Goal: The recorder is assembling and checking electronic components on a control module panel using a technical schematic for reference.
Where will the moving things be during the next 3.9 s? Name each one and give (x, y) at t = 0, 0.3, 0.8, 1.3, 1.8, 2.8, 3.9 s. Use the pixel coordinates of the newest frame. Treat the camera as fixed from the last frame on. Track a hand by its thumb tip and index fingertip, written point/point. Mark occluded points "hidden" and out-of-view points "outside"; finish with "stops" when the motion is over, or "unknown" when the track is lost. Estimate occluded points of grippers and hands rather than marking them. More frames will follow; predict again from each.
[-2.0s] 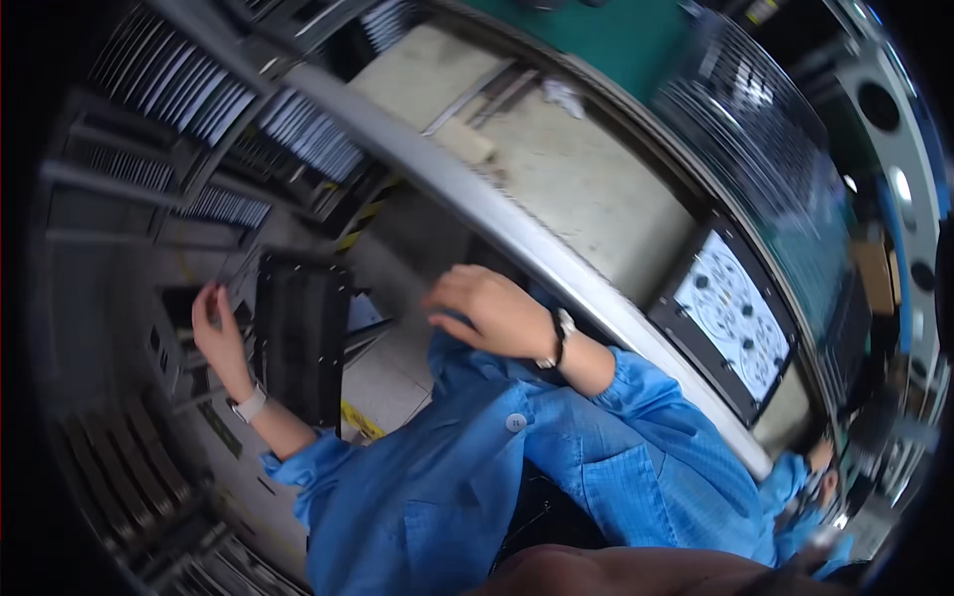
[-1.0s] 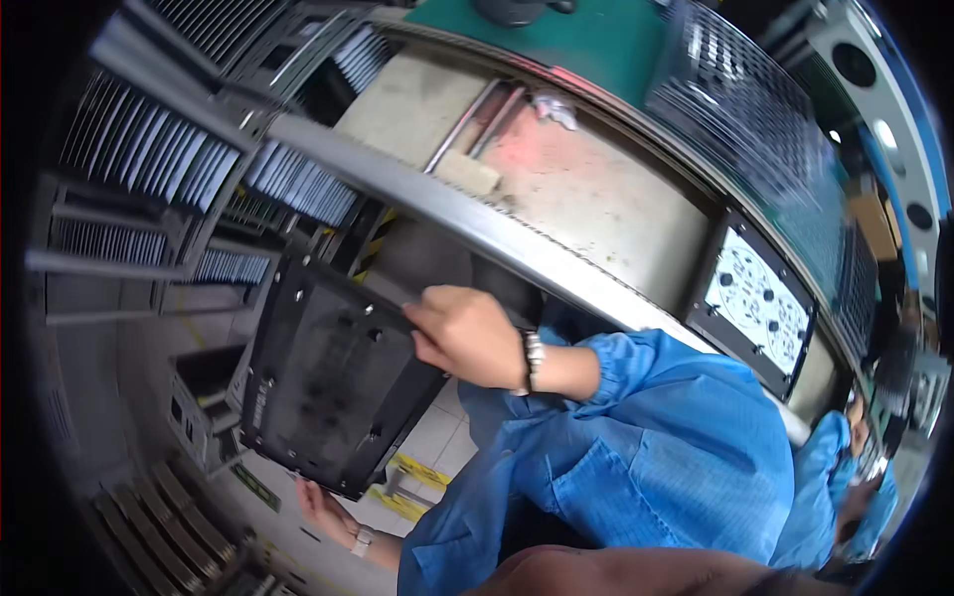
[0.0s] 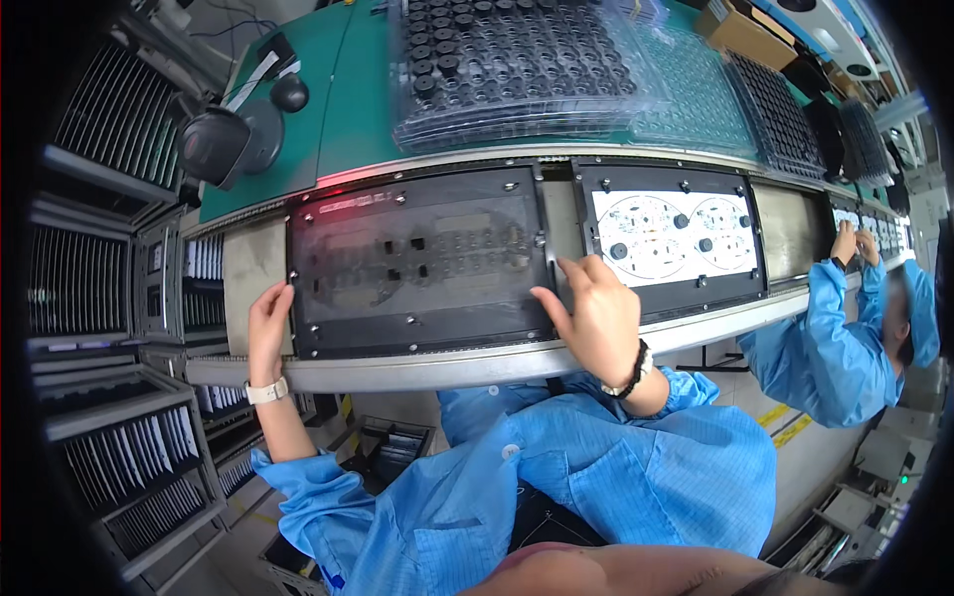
black carrier tray: (417, 262) (424, 257) (460, 255) stops
white circuit board panel: hidden hidden hidden hidden (234, 435) (296, 281) (404, 322)
left hand: (287, 290)/(287, 281) (336, 291)/(322, 272) unknown
right hand: (543, 293)/(563, 265) (490, 340)/(489, 331) (457, 377)/(476, 380) (440, 418)/(457, 410) (256, 314)/(237, 344) (306, 224)/(293, 218) (430, 346)/(418, 319)

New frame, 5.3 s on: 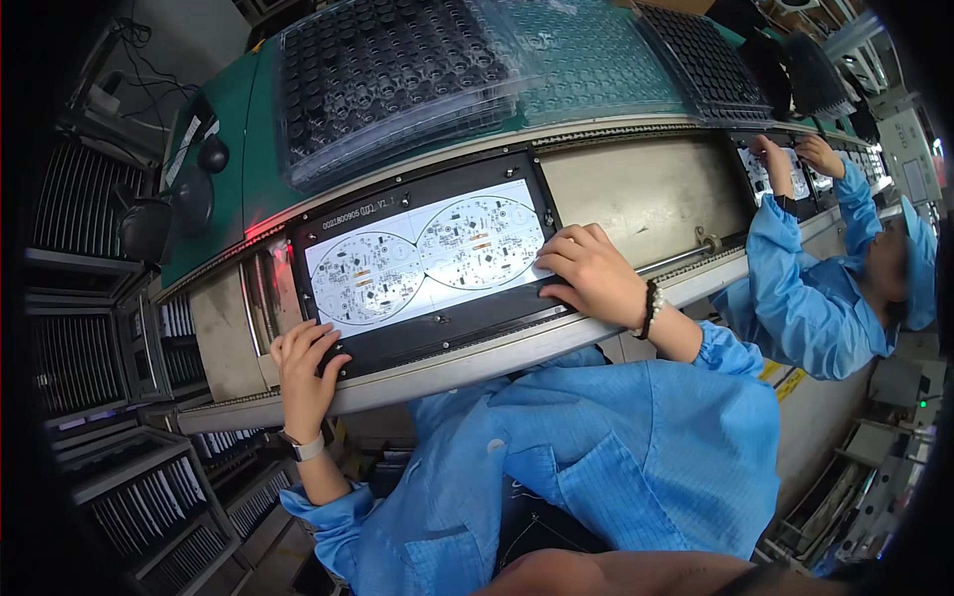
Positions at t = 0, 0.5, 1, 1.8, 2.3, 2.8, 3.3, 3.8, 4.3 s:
round black component: hidden hidden hidden hidden hidden hidden hidden (353, 195) (405, 230)
round black component: hidden hidden hidden hidden hidden hidden hidden outside (552, 158)
left hand: (343, 358)/(334, 337) (345, 336)/(348, 321) (346, 338)/(340, 320) (325, 255)/(311, 243) (332, 251)/(326, 244) (294, 197)/(287, 183) (280, 150)/(272, 137) (364, 214)/(348, 186) (409, 247)/(408, 220)
right hand: (547, 295)/(543, 265) (521, 181)/(522, 162) (464, 197)/(474, 179) (466, 323)/(461, 284) (466, 298)/(470, 291) (573, 225)/(572, 217) (469, 6)/outside outside (561, 173)/(540, 156)

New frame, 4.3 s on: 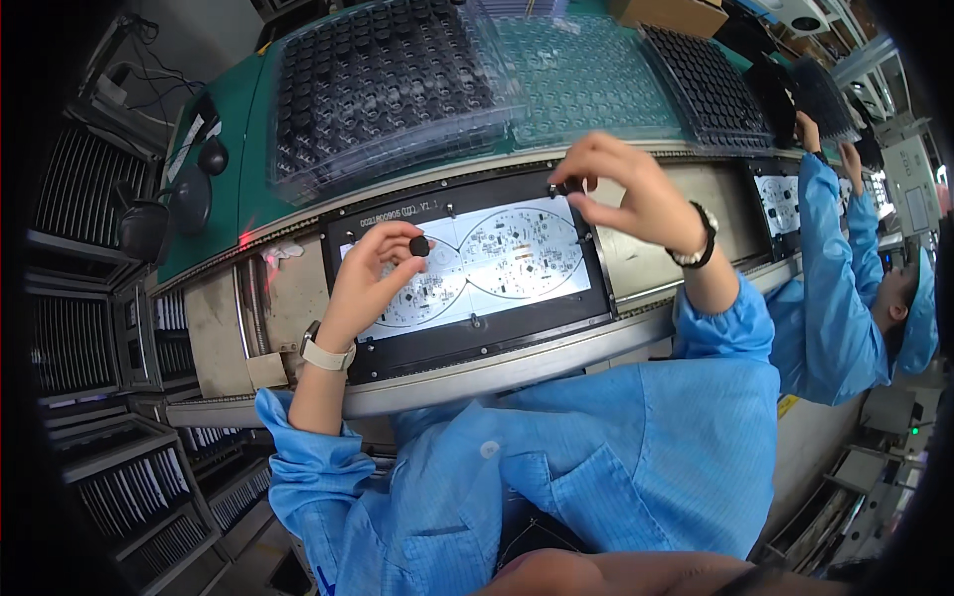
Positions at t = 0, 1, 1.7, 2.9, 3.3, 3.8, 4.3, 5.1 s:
round black component: (419, 246) (442, 250) (441, 248) (450, 251) stops
round black component: (572, 185) (567, 221) (566, 227) hidden (568, 227) stops
round black component: hidden hidden hidden hidden hidden (269, 140) (308, 225) (345, 265)
round black component: hidden hidden hidden hidden hidden (350, 34) (502, 267) (495, 273)
left hand: (420, 263)/(420, 235) (437, 266)/(446, 248) (438, 265)/(444, 246) (444, 264)/(449, 242) (272, 144)/(268, 125) (275, 145)/(272, 126) (313, 236)/(313, 206) (348, 276)/(355, 250)
right hand: (578, 199)/(559, 181) (574, 233)/(561, 214) (567, 235)/(571, 220) (526, 247)/(531, 225) (388, 65)/(381, 51) (351, 32)/(354, 28) (515, 282)/(499, 264) (513, 284)/(495, 269)

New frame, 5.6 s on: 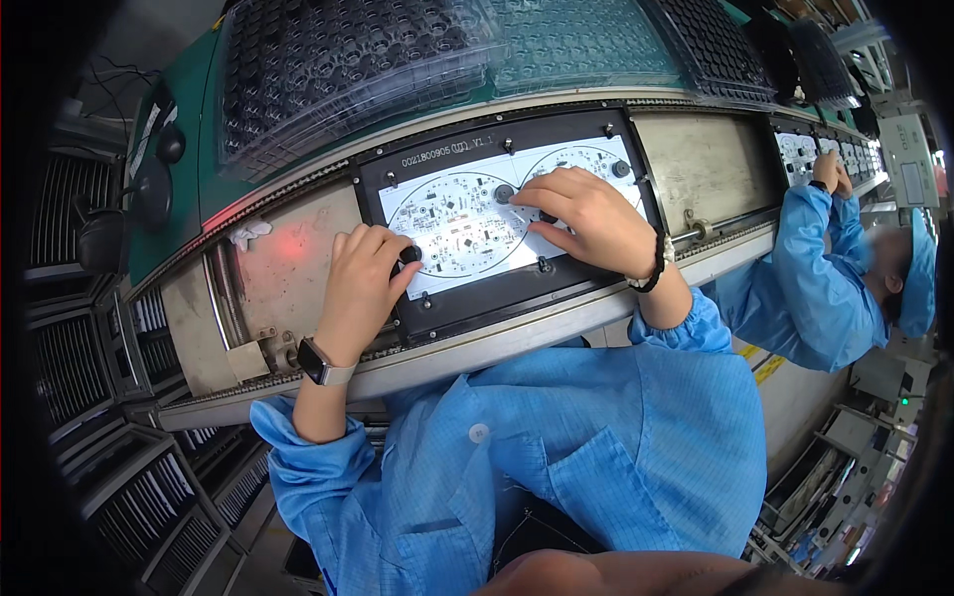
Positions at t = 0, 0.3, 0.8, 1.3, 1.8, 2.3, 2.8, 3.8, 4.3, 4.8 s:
black carrier tray: hidden hidden hidden (346, 521) (369, 509) (265, 457) (246, 314) (281, 298) (297, 296) (297, 296)
round black component: (410, 255) (411, 256) (434, 242) (434, 242) (434, 242) (434, 242) (434, 242) (434, 242) (434, 242) hidden
round black component: (547, 216) hidden hidden hidden hidden (569, 200) (569, 200) (569, 200) (569, 200) hidden
left hand: (414, 268)/(409, 246) (412, 268)/(408, 249) (389, 289)/(378, 253) (332, 541)/(328, 540) (438, 544)/(437, 538) (287, 538)/(281, 526) (194, 360)/(200, 349) (206, 329)/(206, 334) (180, 250)/(181, 241) unknown
right hand: (537, 227)/(520, 201) (535, 231)/(522, 209) (531, 251)/(516, 235) (362, 474)/(354, 469) (329, 461)/(325, 458) (321, 414)/(337, 399) (353, 296)/(380, 292) (334, 341)/(363, 329) (276, 419)/(290, 407) (308, 413)/(334, 408)

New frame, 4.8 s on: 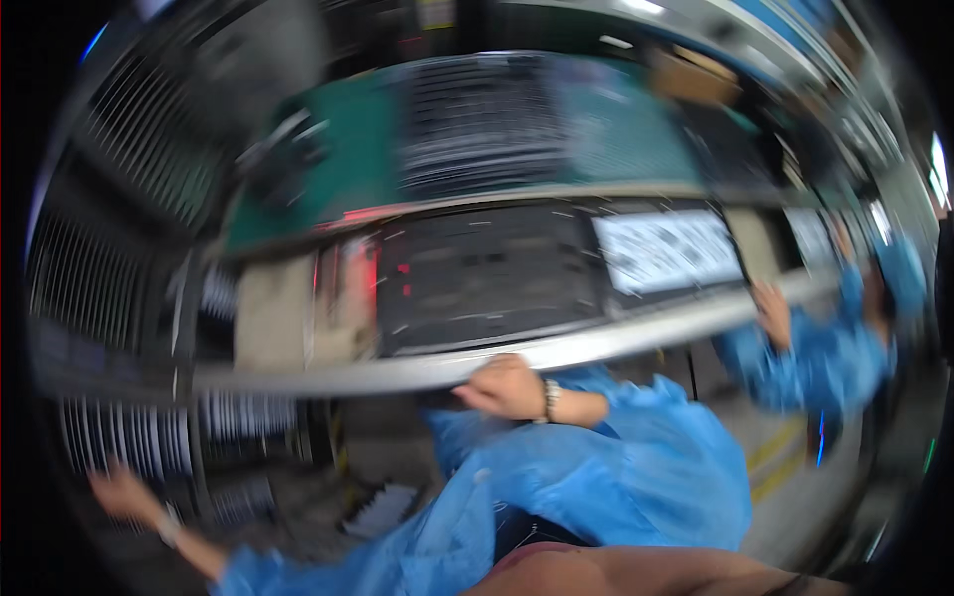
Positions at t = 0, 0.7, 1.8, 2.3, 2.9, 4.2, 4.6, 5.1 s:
white circuit board panel: hidden hidden (324, 414) (333, 334) (331, 314) (533, 284) (545, 257) (553, 259)
left hand: (104, 440)/(91, 447) (98, 449)/(87, 454) (345, 438)/(341, 423) (381, 393)/(381, 375) (377, 380)/(379, 362) (446, 338)/(443, 313) (452, 311)/(451, 291) (450, 339)/(448, 318)
right hand: (458, 396)/(483, 396) (483, 381)/(508, 382) (374, 290)/(348, 308) (370, 302)/(351, 269) (369, 285)/(361, 246) (585, 289)/(565, 281) (586, 272)/(557, 277) (630, 306)/(628, 284)

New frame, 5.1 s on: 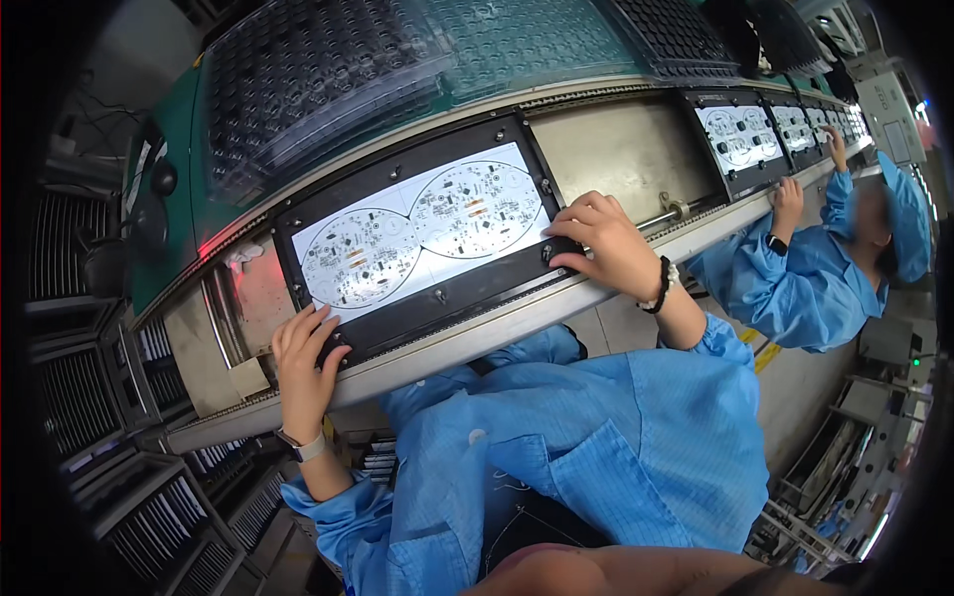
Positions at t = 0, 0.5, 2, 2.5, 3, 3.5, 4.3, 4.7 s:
round black component: hidden hidden hidden hidden (230, 113) (216, 129) (363, 199) (392, 195)
round black component: hidden hidden hidden hidden hidden (518, 163) (547, 162) (545, 167)
left hand: (343, 346)/(332, 322) (326, 301)/(322, 291) (457, 271)/(457, 263) (318, 179)/(311, 171) (231, 122)/(225, 108) (220, 134)/(209, 126) (359, 209)/(365, 181) (390, 206)/(394, 181)
right hand: (560, 256)/(552, 226) (542, 240)/(541, 228) (418, 172)/(426, 164) (321, 80)/(340, 62) (301, 26)/(297, 19) (525, 175)/(505, 163) (553, 171)/(546, 154) (554, 175)/(545, 158)

